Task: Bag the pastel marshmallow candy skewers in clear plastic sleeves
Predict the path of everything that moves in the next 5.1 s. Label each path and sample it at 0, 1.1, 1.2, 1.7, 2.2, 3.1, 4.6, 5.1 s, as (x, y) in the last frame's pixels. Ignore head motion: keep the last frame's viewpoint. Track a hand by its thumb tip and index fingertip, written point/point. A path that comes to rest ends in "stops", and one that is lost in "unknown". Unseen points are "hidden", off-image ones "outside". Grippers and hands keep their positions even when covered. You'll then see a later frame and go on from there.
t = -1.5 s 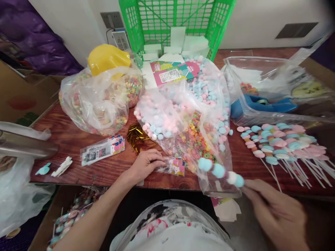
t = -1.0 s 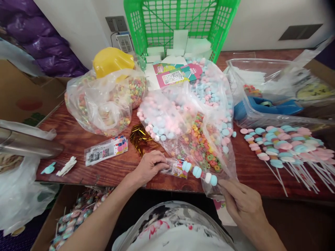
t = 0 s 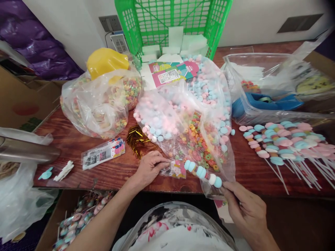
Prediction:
blue and white marshmallow skewer: (204, 174) (189, 171) (189, 171) (176, 179) (170, 180) (156, 181) (129, 214) (117, 212)
clear printed plastic sleeve: (169, 167) (172, 168) (172, 168) (173, 180) (168, 181) (155, 183) (127, 215) (116, 214)
left hand: (169, 163)/(170, 165) (174, 171)/(176, 160) (178, 176)/(179, 159) (191, 197)/(176, 183) (188, 185)/(183, 179) (158, 168)/(163, 164) (148, 199)/(145, 209) (131, 188)/(132, 196)
right hand: (225, 188)/(222, 187) (217, 181)/(207, 179) (218, 182)/(208, 180) (197, 187)/(192, 187) (199, 169)/(194, 176) (165, 167)/(161, 170) (151, 191)/(152, 196) (160, 151)/(162, 154)

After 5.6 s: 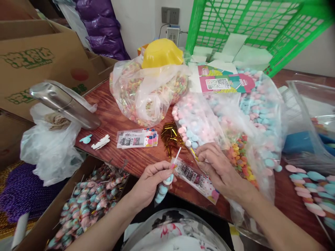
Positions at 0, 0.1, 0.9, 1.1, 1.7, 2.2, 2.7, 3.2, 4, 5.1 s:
blue and white marshmallow skewer: (164, 188) (167, 189) (210, 200) (211, 196) (212, 199) (213, 205) (211, 233) (215, 215) outside hidden
clear printed plastic sleeve: (163, 189) (166, 190) (209, 202) (210, 197) (212, 201) (212, 206) (211, 233) (215, 215) outside hidden
gold twist tie: (194, 154) (201, 154) (218, 194) (246, 195) (218, 179) (225, 186) (240, 229) hidden hidden hidden
left hand: (172, 171)/(175, 174) (176, 172)/(178, 174) (223, 184)/(219, 184) (227, 182)/(222, 180) (227, 186)/(219, 190) (234, 198)/(228, 207) outside/(231, 241) (239, 238)/(232, 231) (275, 191)/(282, 189) (198, 197)/(206, 195)
right hand: (202, 160)/(200, 166) (208, 164)/(205, 168) (225, 195)/(224, 202) (249, 200)/(247, 202) (230, 189)/(232, 178) (227, 201)/(225, 205) outside/(235, 245) (239, 232)/(227, 228) (248, 210)/(245, 221) (243, 220)/(233, 221)

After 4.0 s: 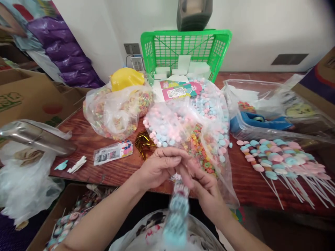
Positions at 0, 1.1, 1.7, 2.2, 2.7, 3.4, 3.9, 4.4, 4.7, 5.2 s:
pink marshmallow skewer with blue tip: (251, 158) (251, 158) (251, 158) (250, 157) (231, 162) (205, 175) (203, 177) (195, 177) (186, 174) (180, 174)
left hand: (182, 155)/(189, 153) (167, 187)/(176, 185) (173, 172)/(177, 174) (172, 172)/(176, 174) (167, 171)/(171, 173) (168, 170)/(169, 172) (169, 171)/(166, 173) (169, 172)/(166, 173) (170, 173)/(169, 175) (179, 179)/(178, 173)
right hand: (186, 178)/(188, 188) (192, 190)/(185, 192) (261, 170)/(260, 167) (268, 179)/(265, 179) (244, 185)/(244, 182) (230, 194)/(228, 192) (229, 194)/(226, 195) (223, 192)/(218, 191) (213, 184)/(207, 185) (211, 182)/(204, 182)

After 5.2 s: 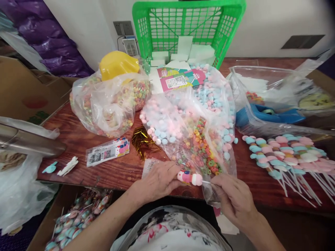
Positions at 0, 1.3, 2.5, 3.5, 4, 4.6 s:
pink marshmallow skewer with blue tip: (183, 176) (171, 185) (167, 199) (171, 197) (172, 207) (151, 227)
clear printed plastic sleeve: (173, 176) (170, 186) (168, 198) (171, 197) (171, 209) (151, 226)
left hand: (182, 182)/(180, 174) (188, 198)/(180, 187) (182, 188)/(185, 187) (179, 183)/(180, 196) (186, 192)/(182, 200) (178, 211)/(170, 219)
right hand: (219, 186)/(212, 187) (196, 179)/(194, 182) (191, 177)/(193, 185) (187, 182)/(179, 183) (190, 180)/(187, 183) (180, 196)/(176, 203)

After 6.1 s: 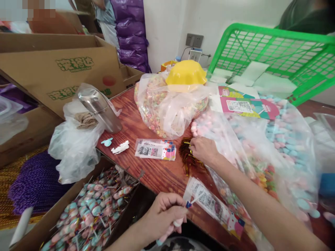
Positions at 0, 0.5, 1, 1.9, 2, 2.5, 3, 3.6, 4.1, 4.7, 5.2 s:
pink marshmallow skewer with blue tip: (172, 227) (178, 219) (219, 228) (246, 247) (247, 246) (236, 248) (236, 249) outside outside (262, 220) outside
clear printed plastic sleeve: (171, 227) (177, 220) (219, 230) (246, 247) (246, 247) (236, 249) (235, 250) outside outside (262, 220) outside
gold twist tie: (188, 144) (207, 149) (237, 198) (259, 238) (260, 238) (245, 221) (242, 220) outside hidden hidden hidden
left hand: (188, 211)/(186, 218) (190, 198)/(191, 204) (229, 204)/(228, 209) (265, 241)/(260, 244) (267, 239)/(258, 241) (254, 232)/(246, 239) (262, 236)/(248, 247) outside outside (263, 240)/(294, 232) (296, 236)/(294, 237)
right hand: (192, 146)/(191, 149) (209, 144)/(210, 149) (248, 201)/(248, 199) (262, 237)/(258, 247) (267, 240)/(262, 248) (263, 238)/(254, 227) (255, 244)/(254, 247) outside outside (273, 220)/(262, 219) outside

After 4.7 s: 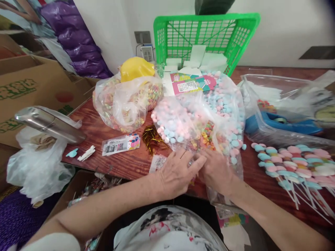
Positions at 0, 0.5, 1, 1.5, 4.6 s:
pink marshmallow skewer with blue tip: (191, 165) (186, 181) (165, 191) hidden hidden
clear printed plastic sleeve: (191, 165) (186, 181) (165, 191) hidden hidden
left hand: (188, 176)/(205, 162) (176, 159)/(175, 160) (173, 188)/(181, 181) (111, 198)/(105, 207) (177, 175)/(180, 175)
right hand: (199, 162)/(195, 164) (188, 177)/(191, 187) (179, 180)/(182, 189) (175, 196)/(172, 203) (284, 174)/(275, 176)

